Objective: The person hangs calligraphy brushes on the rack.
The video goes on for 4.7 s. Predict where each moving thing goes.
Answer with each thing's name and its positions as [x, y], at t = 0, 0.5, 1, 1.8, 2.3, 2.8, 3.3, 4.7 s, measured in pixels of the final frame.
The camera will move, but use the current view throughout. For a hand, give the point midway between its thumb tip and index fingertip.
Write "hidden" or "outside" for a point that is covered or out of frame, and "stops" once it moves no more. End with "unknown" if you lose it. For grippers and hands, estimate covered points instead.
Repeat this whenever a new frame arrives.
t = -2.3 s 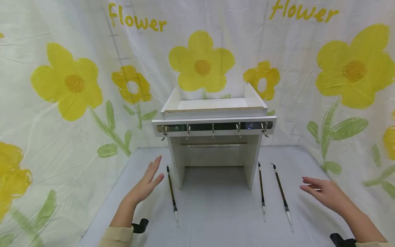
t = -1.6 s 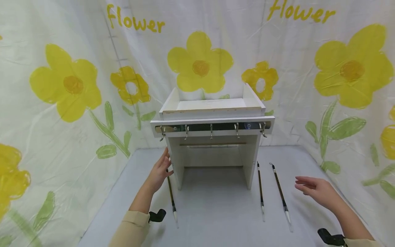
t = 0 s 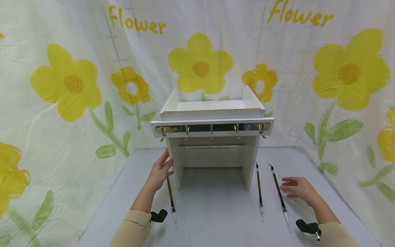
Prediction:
brown calligraphy brush: [280, 196] [280, 196] [281, 196] [286, 194] [287, 187] [287, 181] [286, 175] [273, 163]
right hand: [279, 184] [276, 184] [275, 186] [283, 186] [281, 179] [281, 174] [281, 166] [266, 160]

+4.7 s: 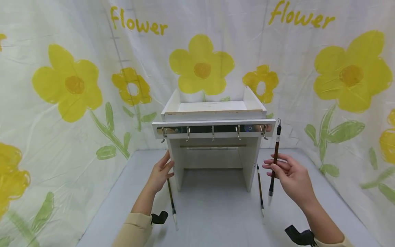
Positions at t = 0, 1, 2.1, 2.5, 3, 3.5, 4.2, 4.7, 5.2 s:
brown calligraphy brush: [275, 165] [251, 176] [248, 179] [244, 176] [241, 171] [236, 167] stops
right hand: [267, 161] [242, 176] [239, 176] [236, 175] [234, 172] [240, 171] [253, 171] [257, 171] [260, 174]

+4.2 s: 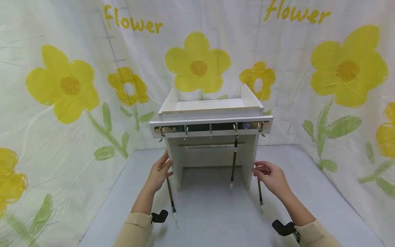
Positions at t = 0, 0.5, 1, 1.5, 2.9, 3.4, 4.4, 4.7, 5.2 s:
brown calligraphy brush: [260, 190] [260, 190] [260, 190] [260, 190] [261, 188] [264, 184] [262, 178] [263, 175] [265, 171]
right hand: [252, 168] [256, 169] [259, 171] [257, 176] [260, 180] [261, 174] [261, 165] [263, 162] [264, 157]

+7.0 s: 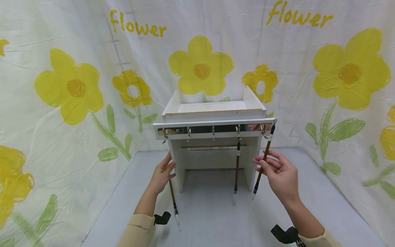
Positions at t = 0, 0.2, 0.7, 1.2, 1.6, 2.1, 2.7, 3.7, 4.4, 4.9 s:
brown calligraphy brush: [264, 162] [260, 163] [244, 168] [233, 172] [226, 175] [224, 178] [223, 177] [216, 167] stops
right hand: [258, 157] [254, 158] [239, 164] [227, 170] [219, 174] [217, 175] [217, 173] [217, 171] [261, 154] [257, 152]

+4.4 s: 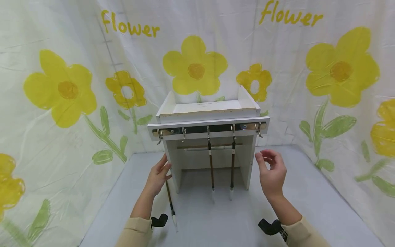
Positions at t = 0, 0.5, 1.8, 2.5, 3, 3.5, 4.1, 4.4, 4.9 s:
brown calligraphy brush: [170, 200] [170, 200] [170, 200] [170, 200] [170, 200] [168, 198] [164, 194] [163, 191] [159, 186]
left hand: [167, 157] [167, 158] [156, 174] [163, 183] [166, 185] [161, 187] [160, 184] [159, 180] [155, 177]

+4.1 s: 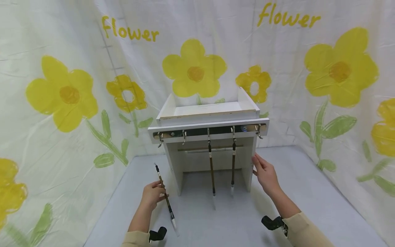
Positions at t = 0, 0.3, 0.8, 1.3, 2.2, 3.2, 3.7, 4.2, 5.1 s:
brown calligraphy brush: [165, 196] [164, 193] [160, 188] [160, 183] [180, 180] [182, 178] stops
left hand: [161, 186] [160, 183] [156, 179] [158, 177] [180, 175] [181, 173] [185, 174] stops

